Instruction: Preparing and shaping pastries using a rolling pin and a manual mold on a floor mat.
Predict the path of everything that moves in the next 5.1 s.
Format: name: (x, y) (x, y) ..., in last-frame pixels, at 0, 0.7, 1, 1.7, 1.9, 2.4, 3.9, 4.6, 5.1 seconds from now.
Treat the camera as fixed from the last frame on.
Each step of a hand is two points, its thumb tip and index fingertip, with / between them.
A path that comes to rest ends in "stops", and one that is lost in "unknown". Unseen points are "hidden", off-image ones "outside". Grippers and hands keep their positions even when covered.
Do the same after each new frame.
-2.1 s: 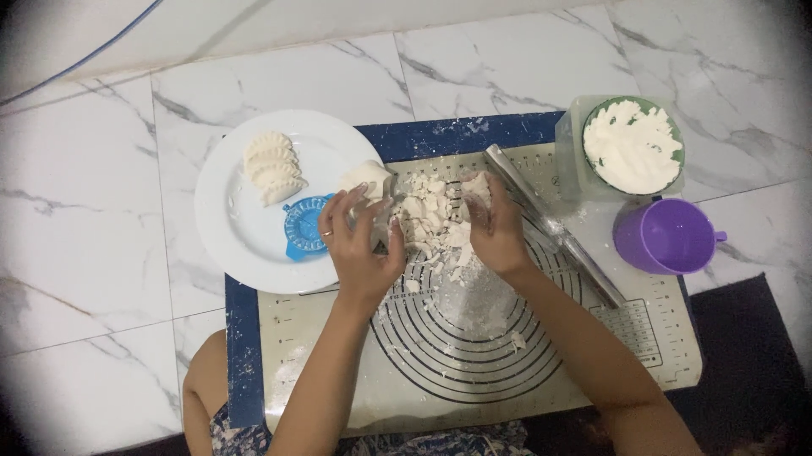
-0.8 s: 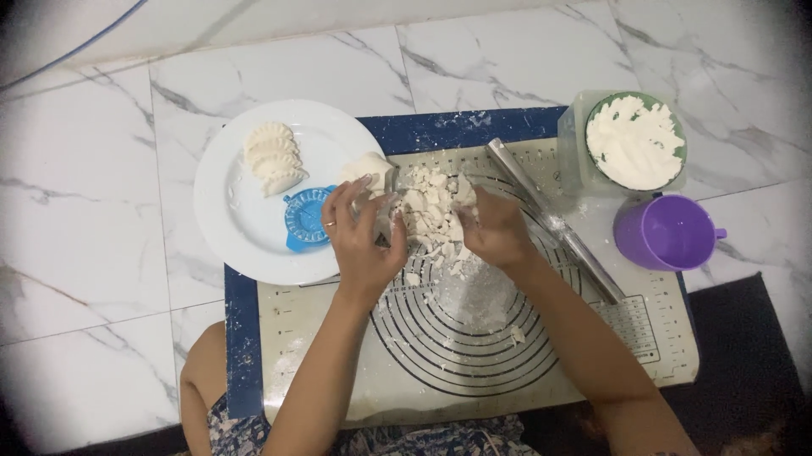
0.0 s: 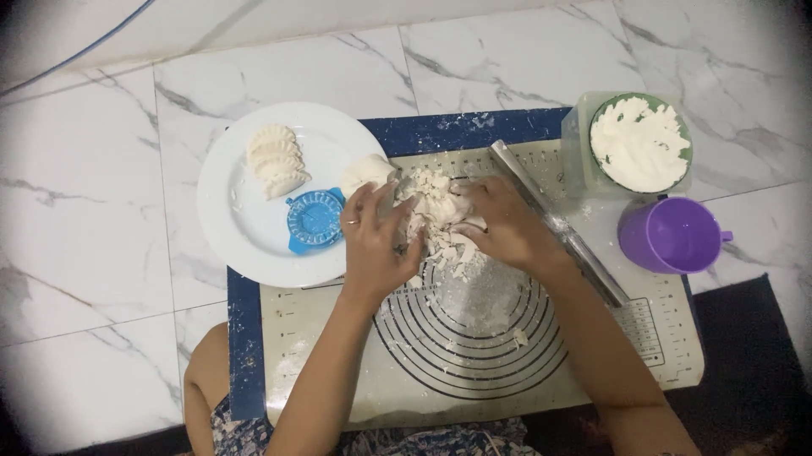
lump of white dough: (368, 172) (368, 172) (368, 172) (368, 172) (368, 172) (368, 172) (349, 172) (436, 210) (438, 222)
crumbled dough scraps: (438, 215) (433, 215) (439, 214) (435, 213) (433, 213) (431, 215) (416, 221) (437, 253) (437, 253)
left hand: (422, 228)/(414, 204) (424, 231)/(419, 206) (413, 227)/(411, 206) (408, 222)/(410, 207) (407, 221)/(412, 208) (406, 228)/(414, 216) (355, 187)/(320, 167) (446, 246)/(414, 198) (446, 245)/(427, 205)
right hand: (458, 230)/(459, 194) (442, 224)/(439, 196) (458, 202)/(460, 176) (458, 204)/(458, 183) (456, 205)/(454, 185) (455, 204)/(457, 189) (439, 212)/(441, 189) (442, 222)/(450, 190) (443, 237)/(451, 205)

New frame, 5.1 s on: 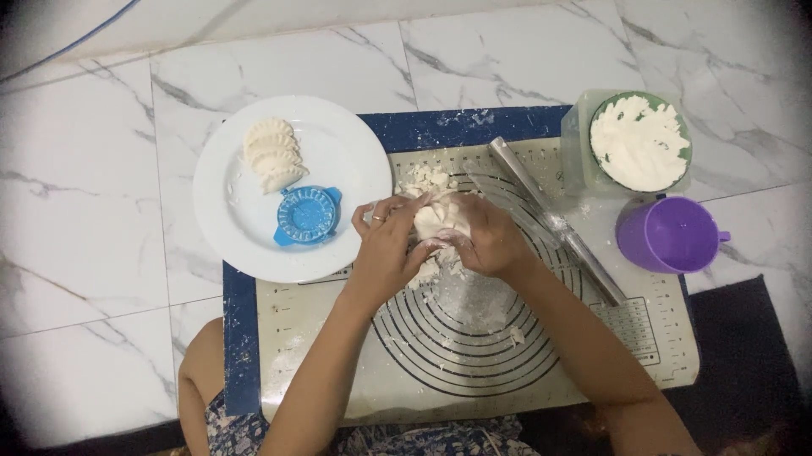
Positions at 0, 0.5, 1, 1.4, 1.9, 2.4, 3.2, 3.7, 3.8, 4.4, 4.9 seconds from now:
lump of white dough: (438, 218) (441, 223) (381, 189) (322, 169) (344, 156) (339, 122) (343, 149) (338, 159) stops
crumbled dough scraps: (433, 251) (433, 251) (439, 223) (433, 216) (431, 213) (433, 214) (432, 216) (430, 215) (430, 215) (428, 216) (437, 216)
left hand: (445, 242)/(427, 201) (441, 235)/(433, 208) (380, 199)/(363, 170) (331, 176)/(307, 150) (354, 160)/(346, 138) (343, 136)/(341, 106) (348, 198)/(355, 168) (378, 205)/(365, 182) (380, 203)/(364, 182) (376, 202)/(364, 195) (400, 213)/(392, 205)
right hand: (442, 234)/(451, 201) (466, 208)/(448, 198) (478, 178)/(468, 178) (465, 190)/(467, 187) (454, 202)/(456, 197) (469, 193)/(461, 191) (458, 203)/(454, 203) (457, 208)/(452, 206) (456, 208)/(452, 207) (455, 208)/(449, 206) (468, 202)/(462, 191)

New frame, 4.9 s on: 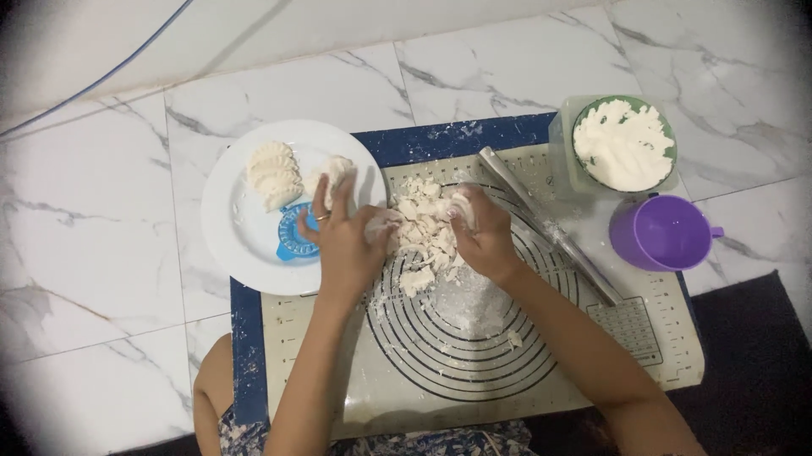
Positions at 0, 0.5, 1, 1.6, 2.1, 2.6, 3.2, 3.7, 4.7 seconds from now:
left hand: (393, 224)/(385, 217) (379, 227)/(380, 220) (385, 236)/(378, 214) (390, 238)/(393, 215) (387, 235)/(377, 213) (400, 246)/(405, 239) (400, 241)/(395, 228) (407, 249)/(406, 230) (407, 253)/(402, 229)
right hand: (458, 211)/(451, 201) (459, 209)/(447, 189) (470, 203)/(456, 200) (462, 206)/(457, 208) (455, 212)/(455, 201) (435, 221)/(418, 205) (419, 239)/(423, 222) (428, 245)/(429, 234) (421, 232)/(418, 226)

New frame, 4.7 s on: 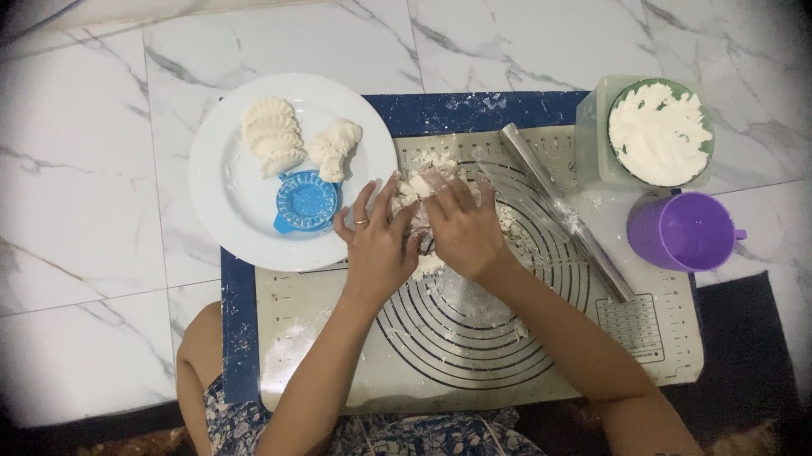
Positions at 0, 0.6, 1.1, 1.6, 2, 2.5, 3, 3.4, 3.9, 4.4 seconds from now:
crumbled dough scraps: (431, 205) (446, 211) (450, 211) (442, 210) (434, 207) (440, 208) (450, 210) (451, 206) (466, 203) (466, 201)
left hand: (418, 235)/(415, 209) (422, 232)/(417, 210) (439, 283)/(408, 190) (410, 283)/(397, 195) (380, 243)/(375, 185) (374, 237)/(372, 195) (372, 226)/(378, 218) (370, 224)/(379, 222) (382, 223)/(389, 226) (395, 238)/(394, 221)
right hand: (435, 213)/(431, 206) (481, 178)/(476, 176) (537, 142)/(538, 146) (414, 286)/(419, 205) (405, 244)/(416, 183) (383, 241)/(405, 178) (389, 235)/(397, 205) (424, 214)/(430, 191) (399, 218)/(421, 159) (407, 212)/(419, 176)

